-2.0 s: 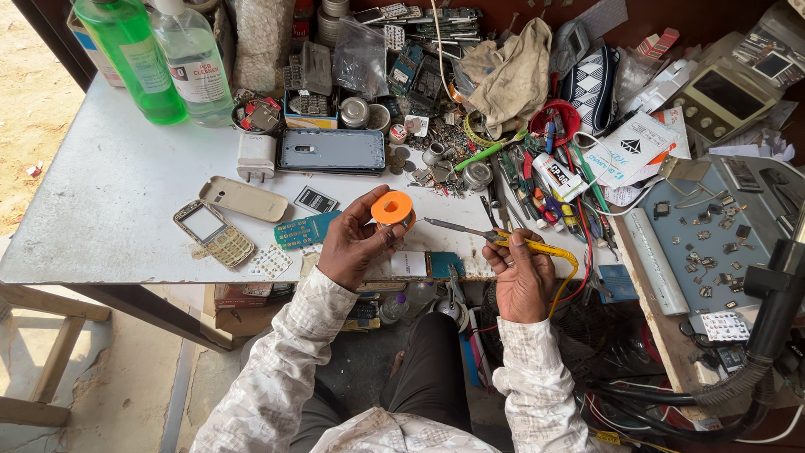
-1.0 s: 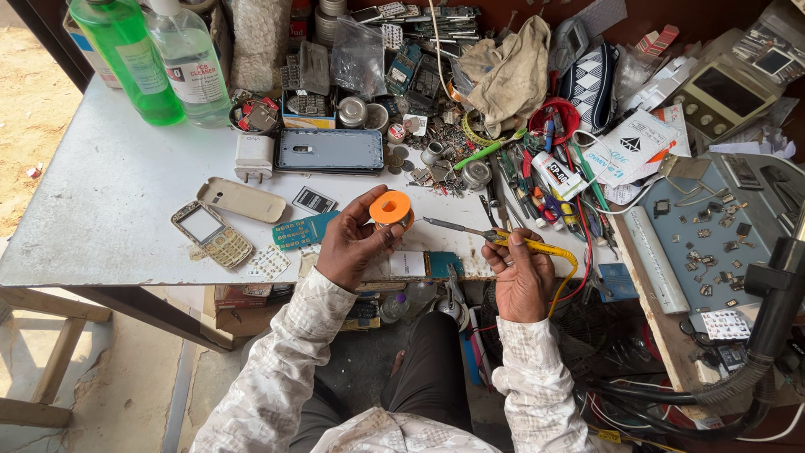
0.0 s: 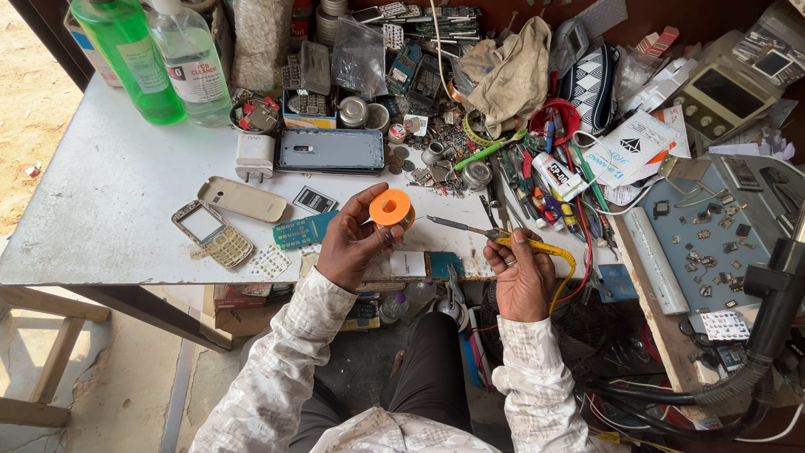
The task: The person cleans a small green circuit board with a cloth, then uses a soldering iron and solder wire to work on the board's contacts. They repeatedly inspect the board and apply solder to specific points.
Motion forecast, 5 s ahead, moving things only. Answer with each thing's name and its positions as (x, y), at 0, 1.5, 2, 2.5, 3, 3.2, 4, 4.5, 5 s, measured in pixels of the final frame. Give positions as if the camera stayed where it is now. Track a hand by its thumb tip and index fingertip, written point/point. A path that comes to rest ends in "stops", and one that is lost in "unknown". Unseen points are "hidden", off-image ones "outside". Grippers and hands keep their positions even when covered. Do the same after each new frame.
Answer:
orange solder wire spool: (391, 211) (391, 211) (392, 211) (373, 204) (318, 179) (307, 164) (336, 140) stops
yellow soldering iron: (502, 237) (501, 237) (501, 238) (580, 336) (592, 320) (596, 315) (613, 293) (518, 221) (520, 222)
small green phone circuit board: (303, 232) (303, 232) (303, 232) (303, 232) (303, 232) (303, 232) (303, 232) (303, 232) (319, 221)
left hand: (398, 229)/(385, 187) (397, 229)/(386, 188) (397, 230)/(386, 189) (382, 222)/(363, 183) (333, 200)/(309, 155) (326, 181)/(301, 138) (344, 160)/(325, 96) (303, 255)/(298, 186) (311, 247)/(292, 170)
right hand: (522, 237)/(512, 235) (520, 238)/(510, 234) (520, 239)/(511, 234) (608, 343)/(604, 321) (689, 416)/(680, 421) (679, 410)/(665, 404) (641, 311)/(637, 291) (529, 223)/(534, 219) (536, 224)/(537, 218)

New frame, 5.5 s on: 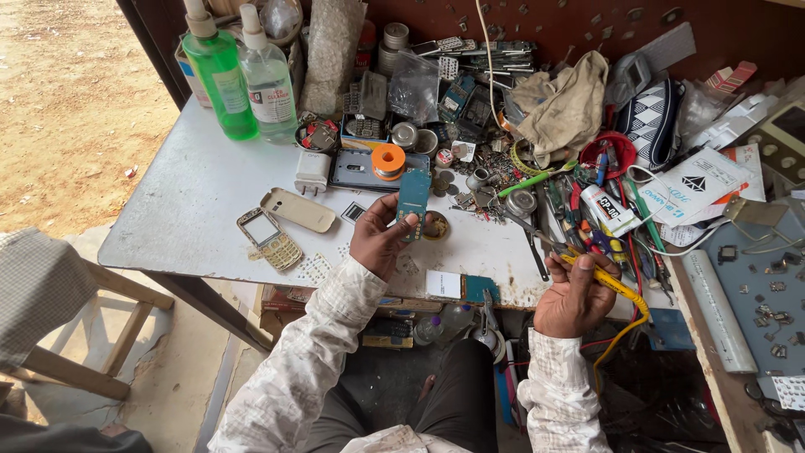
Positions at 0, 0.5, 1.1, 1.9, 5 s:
yellow soldering iron: (569, 254) (570, 256) (569, 255) (571, 256) outside
right hand: (588, 259)/(587, 254) (589, 259)/(585, 258) (588, 258)/(585, 257) (589, 259)/(587, 256) outside

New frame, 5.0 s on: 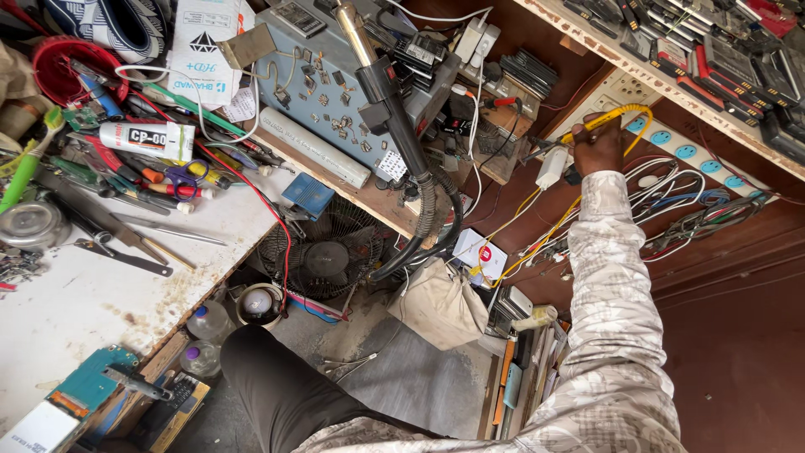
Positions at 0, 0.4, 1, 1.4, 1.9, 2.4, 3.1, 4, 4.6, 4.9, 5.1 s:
thin wooden stick: (161, 248) (161, 248) (161, 248) (108, 248) (20, 248) outside outside outside outside outside outside
right hand: (566, 95)/(588, 81) (550, 114)/(566, 104) (347, 224)/(357, 208) (160, 230)/(178, 223) (13, 262)/outside outside outside outside outside outside outside

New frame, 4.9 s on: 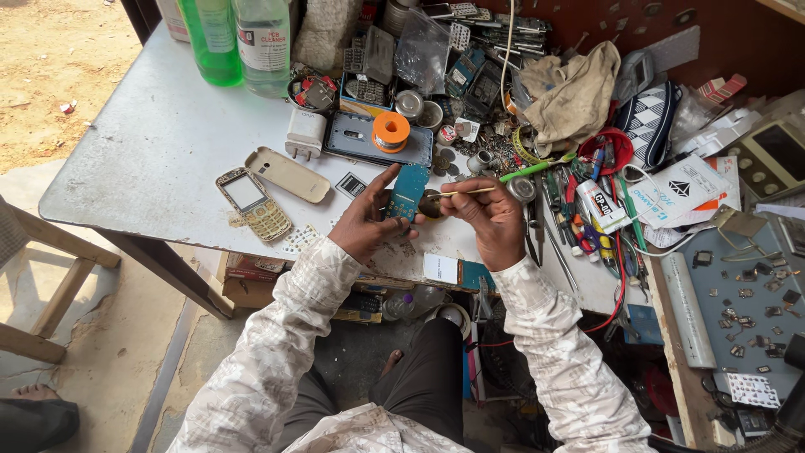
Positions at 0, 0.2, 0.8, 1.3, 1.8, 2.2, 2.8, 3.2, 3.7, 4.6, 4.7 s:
thin wooden stick: (467, 191) (448, 195) (441, 197) (444, 195) (493, 212) (488, 211) (498, 223) stops
left hand: (408, 219)/(400, 153) (410, 217)/(404, 149) (411, 217)/(403, 149) (411, 215)/(402, 147) (401, 212)/(399, 152) (391, 193)/(406, 159) (399, 201)/(396, 150) stops
right hand: (459, 193)/(457, 183) (442, 197)/(439, 188) (435, 199)/(432, 189) (437, 197)/(436, 188) (490, 216)/(493, 197) (480, 218)/(482, 194) (432, 220)/(412, 188) (445, 223)/(407, 190) (453, 220)/(404, 191) (463, 224)/(422, 190) (468, 224)/(430, 190)

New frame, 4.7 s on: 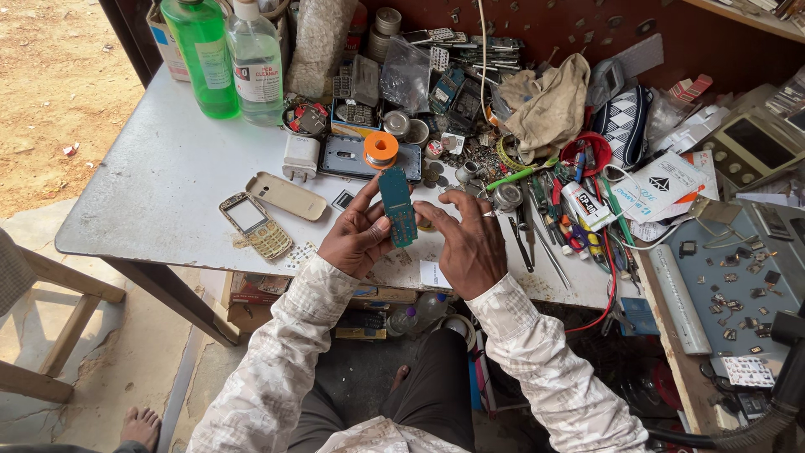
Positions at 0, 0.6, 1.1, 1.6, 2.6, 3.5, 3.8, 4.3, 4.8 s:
small green phone circuit board: (398, 206) (400, 212) (402, 220) (402, 220) (377, 202) stops
flat black metal blade: (519, 244) (519, 244) (519, 244) (522, 271) (421, 220) stops
left hand: (392, 219)/(390, 168) (392, 224)/(392, 174) (393, 237)/(391, 188) (394, 241)/(393, 189) (387, 214)/(360, 176) stops
right hand: (460, 232)/(422, 201) (459, 237)/(463, 207) (550, 278)/(555, 241) (517, 314)/(533, 267) (403, 206)/(405, 194) (397, 212)/(395, 198) stops

